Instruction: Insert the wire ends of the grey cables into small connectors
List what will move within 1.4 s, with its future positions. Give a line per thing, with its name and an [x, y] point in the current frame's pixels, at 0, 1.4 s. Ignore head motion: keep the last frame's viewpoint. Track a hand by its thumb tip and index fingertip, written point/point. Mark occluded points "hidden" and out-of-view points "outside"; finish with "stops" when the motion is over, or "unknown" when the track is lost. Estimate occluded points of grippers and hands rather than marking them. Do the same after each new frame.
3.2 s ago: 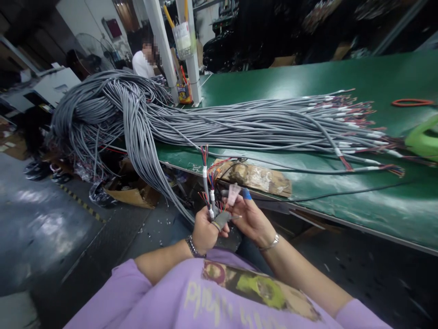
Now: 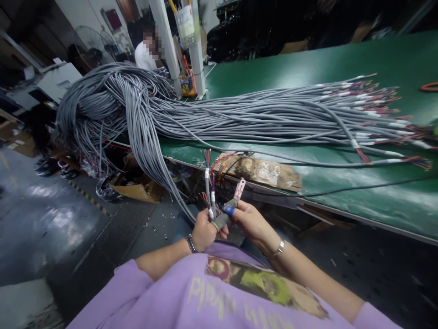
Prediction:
bunch of grey cables with coloured wire ends: [212, 207] [218, 198]
left hand: [231, 214]/[224, 220] [239, 203]/[233, 211]
right hand: [222, 206]/[228, 214] [243, 181]/[224, 187]

